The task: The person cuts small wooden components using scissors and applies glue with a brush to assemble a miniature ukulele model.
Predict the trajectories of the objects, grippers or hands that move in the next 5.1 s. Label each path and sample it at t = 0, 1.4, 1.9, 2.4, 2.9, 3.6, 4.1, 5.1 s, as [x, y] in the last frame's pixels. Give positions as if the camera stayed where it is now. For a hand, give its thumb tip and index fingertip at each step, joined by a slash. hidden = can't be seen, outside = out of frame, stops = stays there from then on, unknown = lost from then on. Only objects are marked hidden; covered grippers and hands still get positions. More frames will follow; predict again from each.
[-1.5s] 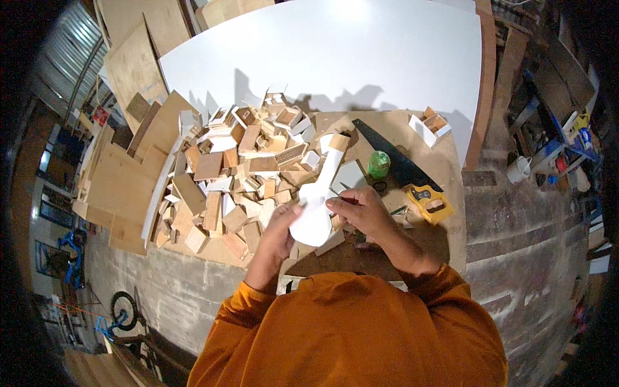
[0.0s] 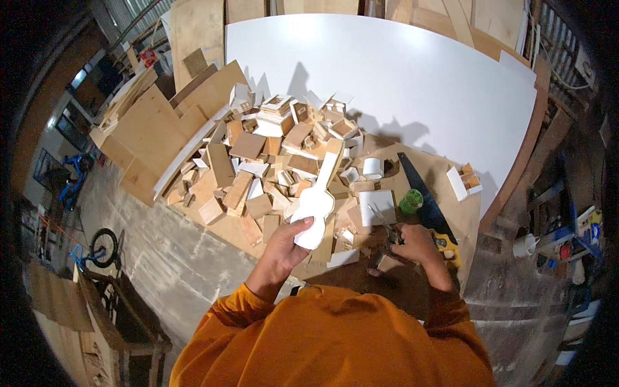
miniature wooden ukulele with a white face: [314, 203] [343, 220] [348, 224] [345, 219] [342, 238] [332, 216] [332, 216] [336, 220]
black-handled scissors: [389, 230] [360, 265] [365, 265] [384, 272] [365, 235] [385, 240] [369, 253] [369, 257]
left hand: [310, 218]/[314, 209] [335, 244]/[340, 228] [341, 248]/[345, 233] [331, 230]/[338, 216] [336, 220]/[347, 222] [337, 222]/[339, 209] [337, 224]/[338, 206] [341, 234]/[343, 214]
right hand: [395, 246]/[400, 233] [344, 295]/[356, 255] [346, 293]/[367, 261] [390, 309]/[384, 284] [370, 234]/[366, 221] [368, 260]/[378, 243] [352, 282]/[366, 258] [352, 293]/[370, 258]

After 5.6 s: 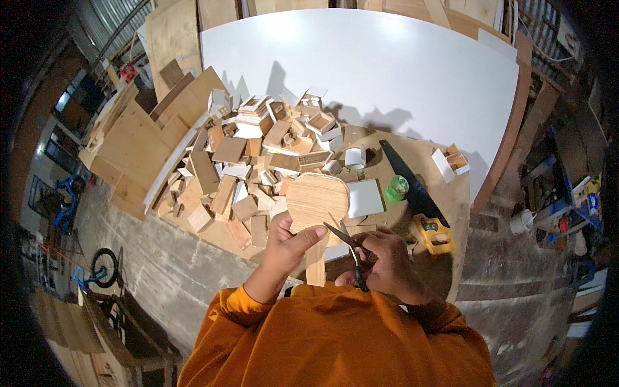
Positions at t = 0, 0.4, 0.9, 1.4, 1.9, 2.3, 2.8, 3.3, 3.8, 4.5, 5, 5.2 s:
miniature wooden ukulele with a white face: [316, 214] [317, 215] [320, 216] [322, 218] [326, 220] [322, 213] [324, 218] [328, 221] [332, 224] [325, 218] [331, 219] [335, 220]
black-handled scissors: [352, 247] [353, 249] [353, 247] [354, 246] [356, 246] [357, 249] [356, 249] [359, 249] [359, 248] [395, 217] [380, 206] [386, 205]
left hand: [323, 230]/[322, 210] [324, 230]/[323, 214] [326, 232]/[325, 215] [328, 236]/[328, 215] [331, 238]/[334, 219] [326, 231]/[325, 209] [328, 233]/[329, 216] unknown
right hand: [337, 286]/[355, 246] [335, 286]/[353, 243] [337, 283]/[357, 249] [342, 286]/[360, 250] [341, 282]/[359, 246] [348, 289]/[359, 248] [344, 288]/[362, 253] [341, 286]/[360, 244] [343, 283]/[363, 241] [361, 249]/[370, 226] [353, 234]/[360, 215] [359, 228]/[367, 212]

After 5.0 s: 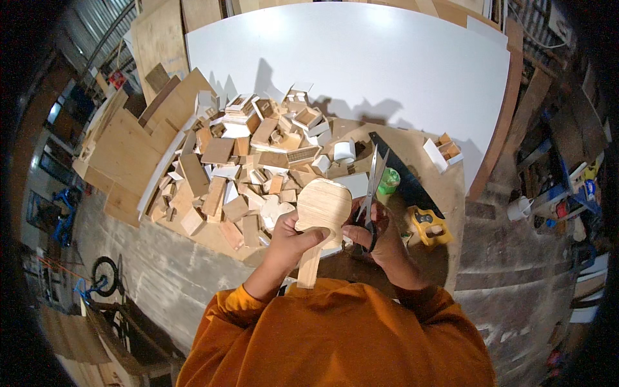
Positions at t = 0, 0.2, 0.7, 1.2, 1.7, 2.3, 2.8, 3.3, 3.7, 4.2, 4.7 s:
miniature wooden ukulele with a white face: [320, 217] [324, 217] [335, 223] [337, 225] [336, 222] [339, 215] [337, 222] [342, 205] [331, 202] [302, 224] [310, 237]
black-handled scissors: [369, 200] [376, 199] [381, 193] [380, 192] [379, 189] [384, 184] [380, 191] [398, 190] [385, 197] [371, 228] [373, 237]
left hand: [325, 234]/[327, 216] [330, 233]/[333, 217] [336, 236]/[340, 224] [339, 237]/[343, 226] [338, 234]/[342, 222] [327, 220]/[332, 212] [328, 213]/[332, 214] [300, 167]/[309, 171] [320, 232]/[328, 226] [292, 232]/[300, 230] [304, 243]/[311, 245]
right hand: [343, 231]/[350, 211] [350, 224]/[358, 207] [352, 215]/[363, 197] [353, 211]/[362, 201] [352, 206]/[363, 197] [357, 201]/[368, 193] [359, 209]/[365, 201] [375, 201]/[382, 191] [362, 205]/[370, 197] [368, 242]/[378, 230] [374, 244]/[380, 223]

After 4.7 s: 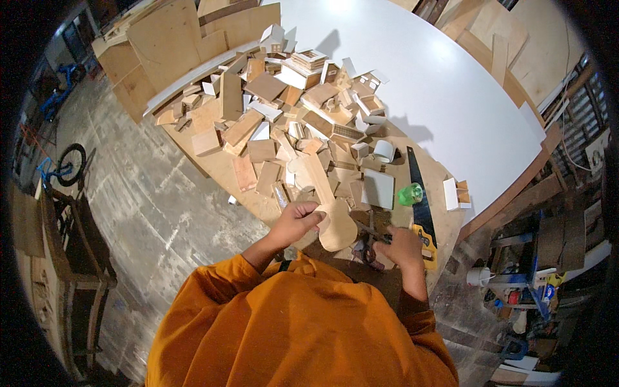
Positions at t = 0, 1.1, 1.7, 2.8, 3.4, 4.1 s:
miniature wooden ukulele with a white face: [331, 211] [345, 226] [324, 214] [322, 204] [319, 199] [319, 195]
left hand: [323, 214]/[327, 218] [333, 220]/[332, 230] [307, 190]/[317, 192] [315, 215]/[322, 208] [310, 210]/[316, 197] [307, 206]/[311, 194]
right hand: [377, 243]/[388, 227] [350, 221]/[353, 225] [337, 226]/[340, 227] [332, 202]/[334, 195] [331, 203]/[332, 191] [330, 197]/[330, 188]

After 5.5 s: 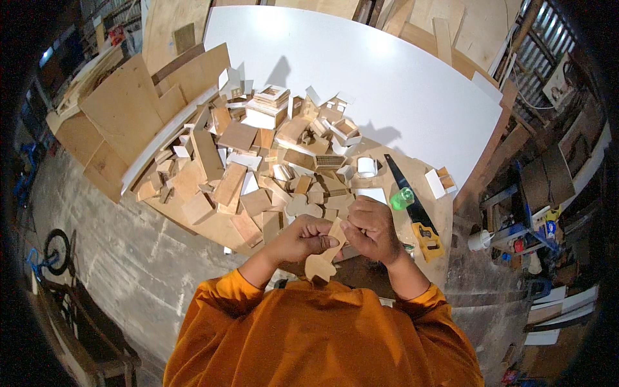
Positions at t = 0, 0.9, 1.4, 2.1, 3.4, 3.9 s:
miniature wooden ukulele with a white face: [325, 257] [319, 248] [323, 249] [322, 242] [336, 195] [343, 211]
left hand: [339, 241]/[339, 250] [328, 220]/[333, 225] [318, 210]/[326, 211] [309, 198]/[303, 207] [313, 241]/[316, 250] [314, 256]/[313, 261]
right hand: [345, 224]/[358, 228] [330, 196]/[347, 198] [318, 196]/[323, 196] [319, 199]/[323, 207] [321, 250]/[325, 245] [326, 256]/[328, 251]

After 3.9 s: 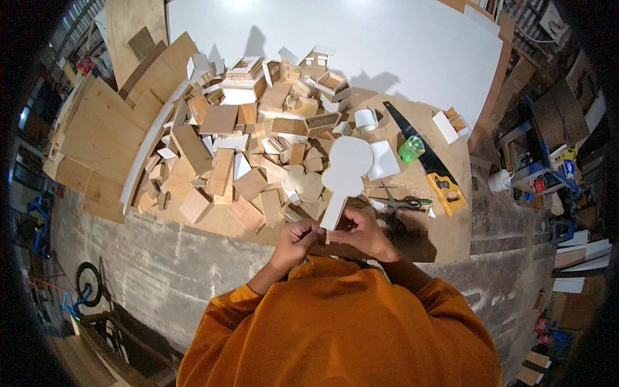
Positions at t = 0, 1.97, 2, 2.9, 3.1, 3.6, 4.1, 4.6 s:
miniature wooden ukulele with a white face: [345, 176] [247, 225] [250, 224] [327, 215] [326, 214] [336, 220] [360, 228] [354, 229]
thin wavy-edged wood veneer strip: hidden [375, 195] [375, 195] [373, 195] [377, 198] [370, 173] [335, 206] [332, 211]
left hand: [321, 231]/[322, 237] [196, 221]/[205, 214] [198, 218]/[208, 212] [272, 191]/[286, 188] [272, 191]/[285, 188] [291, 190]/[303, 189] [301, 190]/[311, 191] [297, 198]/[306, 199]
right hand: [334, 230]/[336, 223] [387, 195]/[385, 183] [386, 195]/[385, 183] [387, 197]/[388, 191] [386, 199]/[387, 193] [379, 171]/[379, 168] [333, 199]/[336, 197] [331, 204]/[335, 199]

